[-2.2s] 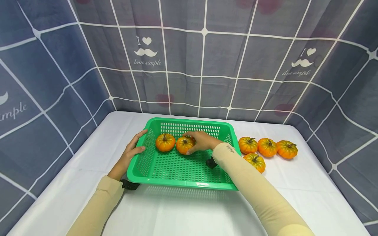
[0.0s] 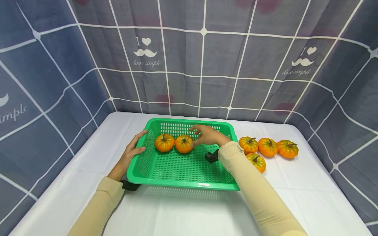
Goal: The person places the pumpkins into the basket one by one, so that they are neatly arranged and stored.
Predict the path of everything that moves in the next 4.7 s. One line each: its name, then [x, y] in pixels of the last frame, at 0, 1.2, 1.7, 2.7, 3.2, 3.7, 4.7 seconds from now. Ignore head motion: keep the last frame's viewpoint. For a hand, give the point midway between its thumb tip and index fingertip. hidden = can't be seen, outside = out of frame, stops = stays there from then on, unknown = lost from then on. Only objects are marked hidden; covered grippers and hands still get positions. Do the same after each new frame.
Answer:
right hand: [188, 138] [193, 132] [201, 127] [222, 128] [232, 133] [241, 138] [254, 151]

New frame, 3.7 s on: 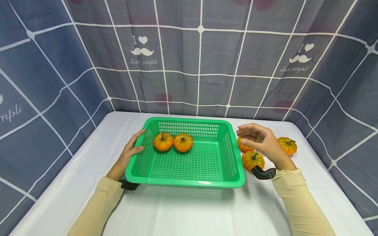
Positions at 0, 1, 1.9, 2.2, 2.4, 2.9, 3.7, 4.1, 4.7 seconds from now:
small orange pumpkin: [253, 161] [253, 161] [253, 161] [253, 161] [253, 161] [253, 162] [255, 161] [255, 158] [258, 150]
right hand: [239, 136] [252, 149] [257, 155] [256, 158] [256, 159] [255, 162] [255, 161] [256, 157] [259, 150]

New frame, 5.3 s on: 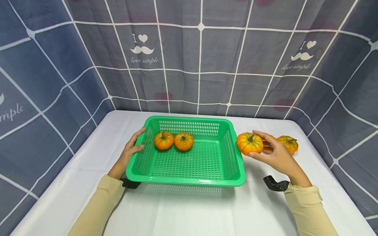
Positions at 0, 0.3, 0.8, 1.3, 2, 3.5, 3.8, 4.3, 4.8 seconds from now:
small orange pumpkin: [250, 144] [245, 142] [236, 141] [228, 139] [218, 137] [206, 138] [205, 140] [203, 142] [203, 143]
right hand: [251, 143] [247, 141] [238, 140] [230, 138] [220, 135] [207, 137] [205, 139] [204, 141] [205, 143]

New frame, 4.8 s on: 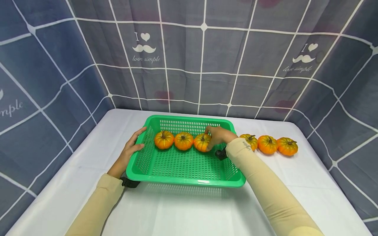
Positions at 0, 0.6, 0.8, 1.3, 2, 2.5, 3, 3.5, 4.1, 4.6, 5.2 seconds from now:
right hand: [205, 143] [205, 142] [205, 139] [209, 134] [216, 134] [227, 132] [237, 132] [245, 129] [260, 126] [273, 126] [297, 131]

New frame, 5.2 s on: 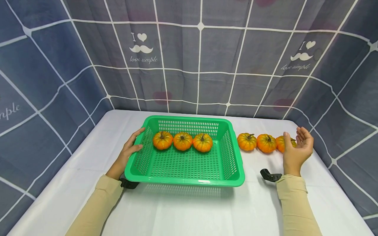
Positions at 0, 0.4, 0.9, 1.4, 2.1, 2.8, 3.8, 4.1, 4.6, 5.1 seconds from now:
small orange pumpkin: [284, 144] [284, 144] [284, 144] [284, 144] [287, 144] [288, 145] [292, 139] [292, 136] [288, 131] [283, 127]
right hand: [295, 129] [302, 136] [298, 140] [294, 145] [293, 146] [296, 146] [298, 140] [296, 137] [291, 132] [286, 128]

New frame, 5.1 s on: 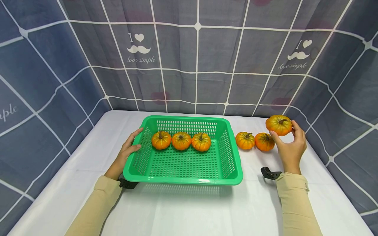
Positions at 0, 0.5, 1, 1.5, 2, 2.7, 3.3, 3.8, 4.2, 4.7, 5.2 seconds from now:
small orange pumpkin: [279, 125] [272, 122] [266, 121] [258, 122] [249, 124] [235, 134] [218, 140] [205, 142] [197, 146] [188, 149] [181, 146]
right hand: [284, 126] [277, 123] [270, 122] [263, 123] [253, 126] [238, 135] [220, 140] [207, 142] [198, 145] [189, 148] [180, 146]

